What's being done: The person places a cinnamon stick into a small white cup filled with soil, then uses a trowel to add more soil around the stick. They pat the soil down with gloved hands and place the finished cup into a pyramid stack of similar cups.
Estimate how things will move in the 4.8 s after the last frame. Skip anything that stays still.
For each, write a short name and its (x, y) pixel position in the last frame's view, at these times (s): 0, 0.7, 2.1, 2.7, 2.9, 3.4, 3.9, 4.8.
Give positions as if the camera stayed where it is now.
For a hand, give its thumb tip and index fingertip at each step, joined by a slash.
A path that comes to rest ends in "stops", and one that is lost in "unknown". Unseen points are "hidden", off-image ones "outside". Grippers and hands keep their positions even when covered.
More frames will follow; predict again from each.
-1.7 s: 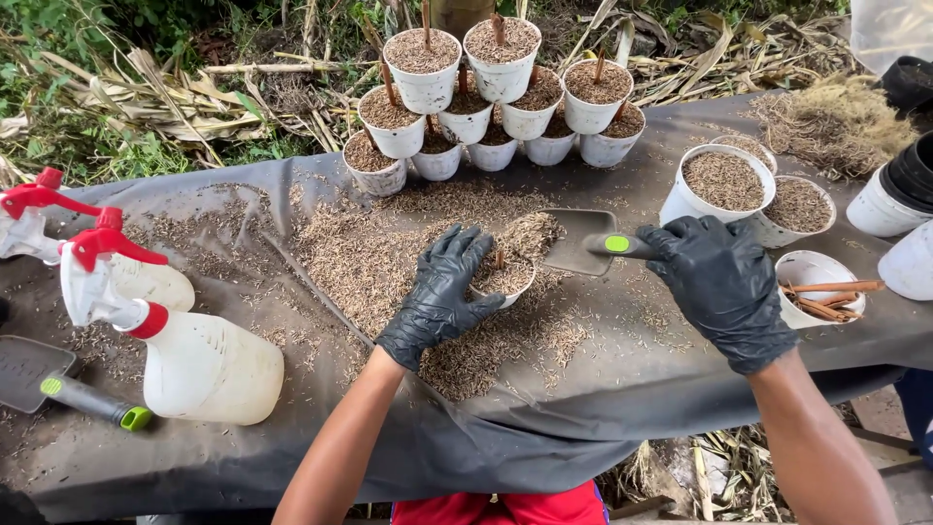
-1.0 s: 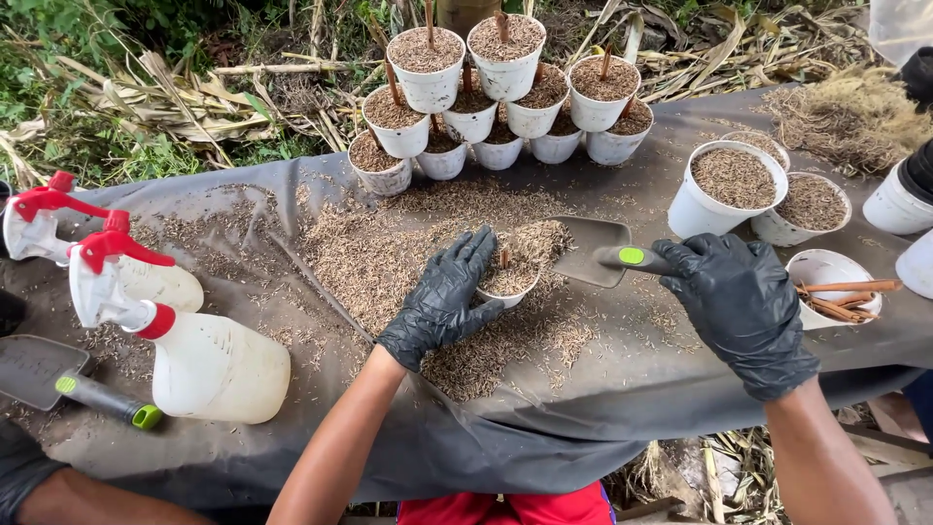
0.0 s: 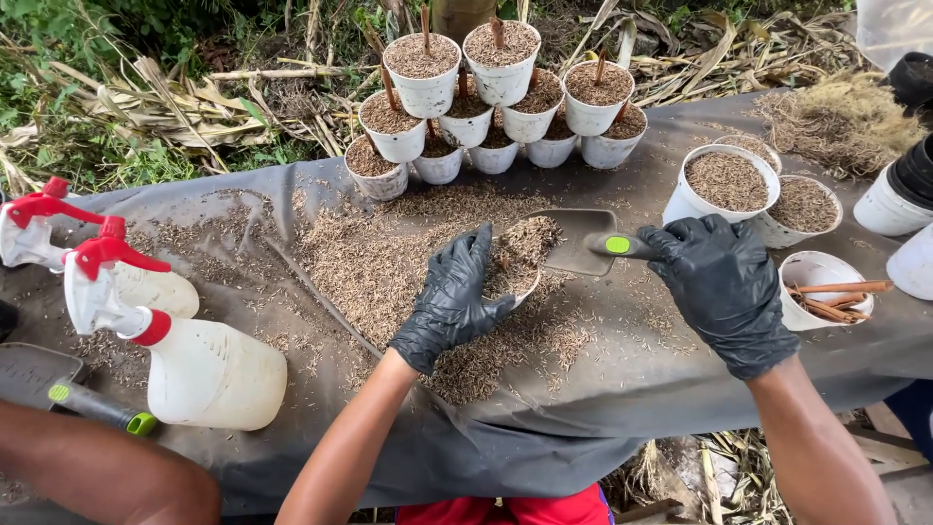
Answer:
garden trowel with black and green handle: (615, 245) (609, 243) (624, 252) (631, 253) (624, 253) (609, 252) (614, 254) (617, 266)
left hand: (518, 297)/(487, 223) (522, 300)/(486, 217) (520, 299)/(498, 229) (529, 305)/(511, 237) (534, 303)/(508, 234) (532, 306)/(485, 223) stops
right hand: (652, 251)/(647, 229) (638, 242)/(644, 229) (661, 261)/(658, 234) (667, 267)/(667, 237) (657, 266)/(658, 239) (640, 249)/(647, 238) (647, 249)/(652, 239) (652, 288)/(648, 254)

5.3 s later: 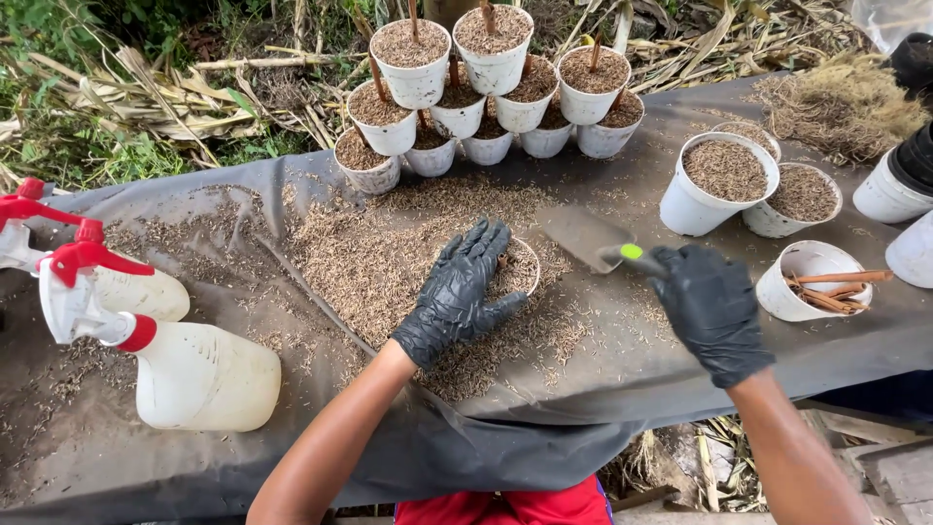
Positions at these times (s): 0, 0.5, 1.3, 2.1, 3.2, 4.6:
garden trowel with black and green handle: (628, 252) (611, 258) stops
left hand: (523, 296)/(506, 228) (518, 302)/(506, 232) (524, 316)/(501, 234) (513, 308)/(495, 237) (520, 340)/(500, 251) (513, 335)/(500, 242)
right hand: (646, 273)/(653, 249) (612, 284)/(628, 250) (516, 315)/(497, 251) (501, 306)/(509, 240) (483, 324)/(508, 250) (489, 298)/(501, 233)

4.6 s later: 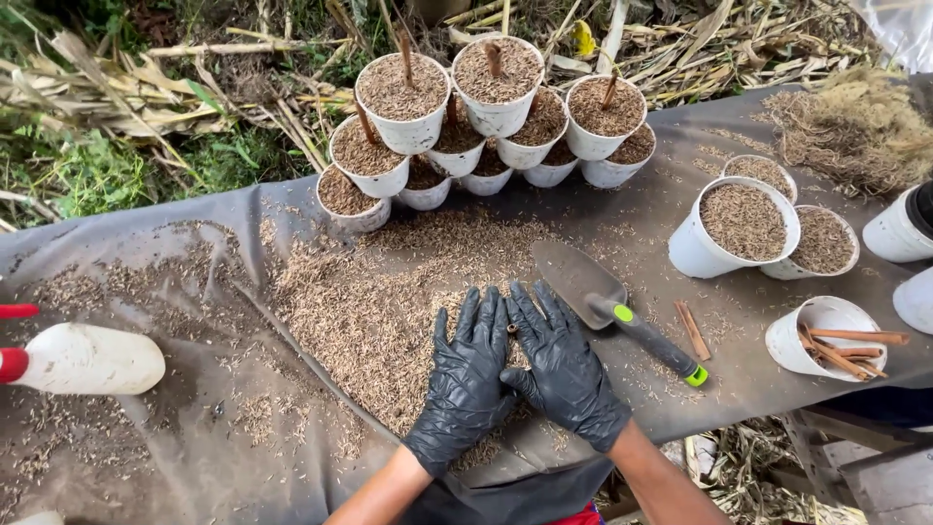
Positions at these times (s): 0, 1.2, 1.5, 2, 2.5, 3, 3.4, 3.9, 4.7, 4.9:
small white cup of soil with a cinnamon stick: (510, 331) (506, 330) (504, 336) (508, 338) (508, 332) (506, 330) (506, 333) (508, 334) (548, 254) (572, 183)
left hand: (517, 389)/(504, 298) (523, 354)/(487, 276) (525, 351)/(488, 275) (538, 392)/(511, 299) (514, 391)/(498, 312) (526, 400)/(504, 339) (536, 400)/(501, 313) (514, 373)/(467, 306) (537, 298)/(499, 237) (559, 227)/(518, 170)
right hand: (497, 377)/(507, 298) (504, 355)/(510, 280) (501, 355)/(507, 295) (496, 384)/(504, 300) (492, 396)/(511, 311) (496, 413)/(511, 340) (495, 408)/(507, 323) (516, 378)/(542, 298) (561, 294)/(588, 250) (580, 225)/(617, 199)

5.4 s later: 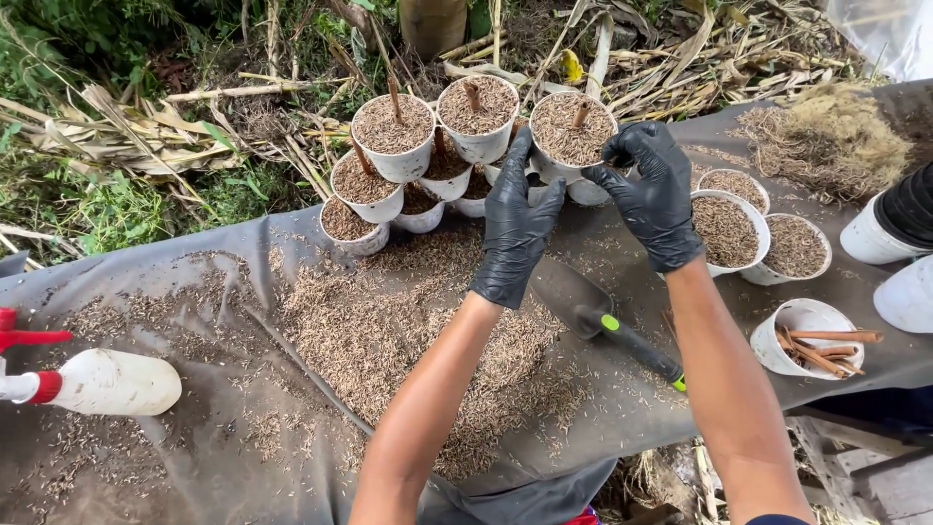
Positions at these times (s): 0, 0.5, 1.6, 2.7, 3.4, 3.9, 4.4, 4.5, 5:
small white cup of soil with a cinnamon stick: (571, 137) (557, 114) (558, 107) stops
left hand: (563, 178)/(529, 128) (533, 210)/(522, 186) (527, 250)/(512, 221) (526, 199)/(487, 140) (522, 204)/(491, 140) (519, 203)/(484, 138) stops
right hand: (575, 164)/(603, 154) (558, 136)/(585, 123) (563, 130)/(582, 122) (562, 127)/(584, 114) (569, 126)/(585, 111) (568, 122)/(584, 107) stops

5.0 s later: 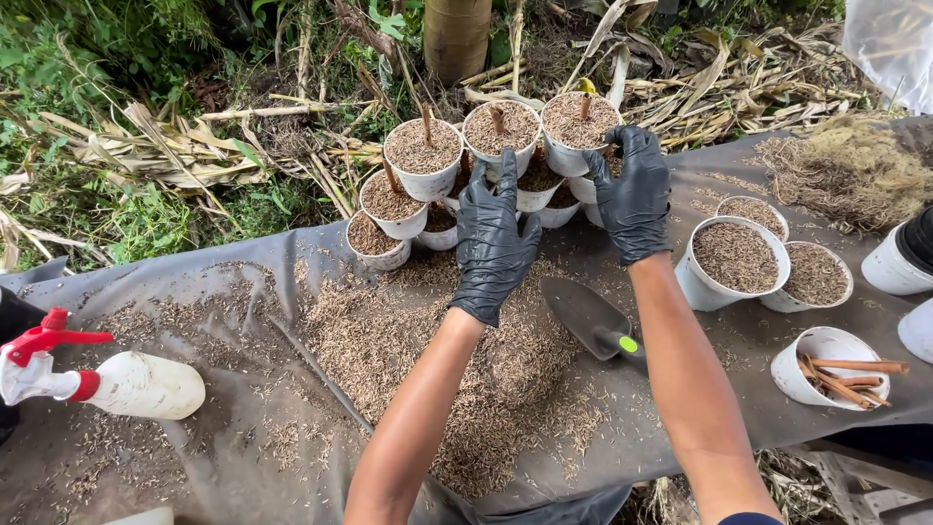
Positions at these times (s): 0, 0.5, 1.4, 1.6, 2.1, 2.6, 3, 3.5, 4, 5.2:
small white cup of soil: (812, 277) (812, 277) (812, 277) (812, 277) (812, 277) (812, 277) (812, 277) (812, 277) (812, 277) (862, 258)
left hand: (536, 222)/(508, 156) (536, 221)/(509, 160) (530, 222)/(503, 156) (533, 211)/(505, 147) (536, 209)/(508, 155) (495, 222)/(491, 186) (460, 384)/(471, 380) (445, 408)/(449, 396) (450, 409)/(455, 394) (432, 418)/(427, 396)
right hand: (589, 143)/(609, 137) (587, 146)/(607, 138) (593, 145)/(609, 135) (595, 145)/(611, 137) (593, 144)/(608, 130) (637, 210)/(656, 177) (742, 290)/(789, 212) (690, 285)/(727, 206) (688, 287)/(717, 216) (831, 268)/(901, 216)

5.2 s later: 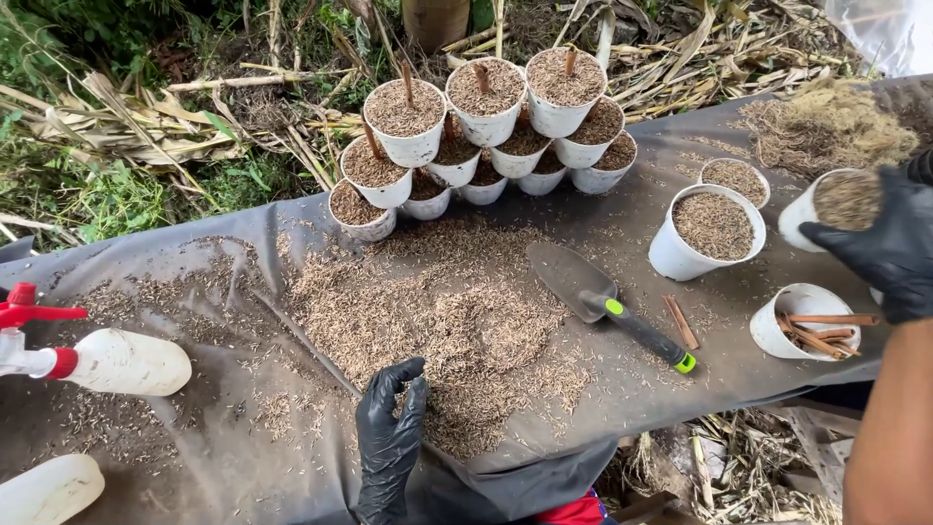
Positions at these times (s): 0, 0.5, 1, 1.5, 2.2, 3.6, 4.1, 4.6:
small white cup of soil: (834, 211) (581, 340) (491, 350) stops
short cinnamon stick: hidden hidden hidden hidden hidden (514, 363) (518, 337) (515, 340)
left hand: (418, 380)/(412, 359) (430, 383)/(420, 364) (438, 383)/(432, 361) (422, 393)/(416, 374) (410, 394)/(414, 379) (496, 376)/(494, 348) (500, 375)/(464, 328) (510, 376)/(468, 324)
right hand: (805, 223)/(873, 169) (571, 392)/(565, 292) (477, 407)/(485, 305) (839, 317)/(885, 305) (845, 312)/(837, 300) (513, 369)/(513, 356) (519, 340)/(521, 329) (513, 346)/(519, 331)

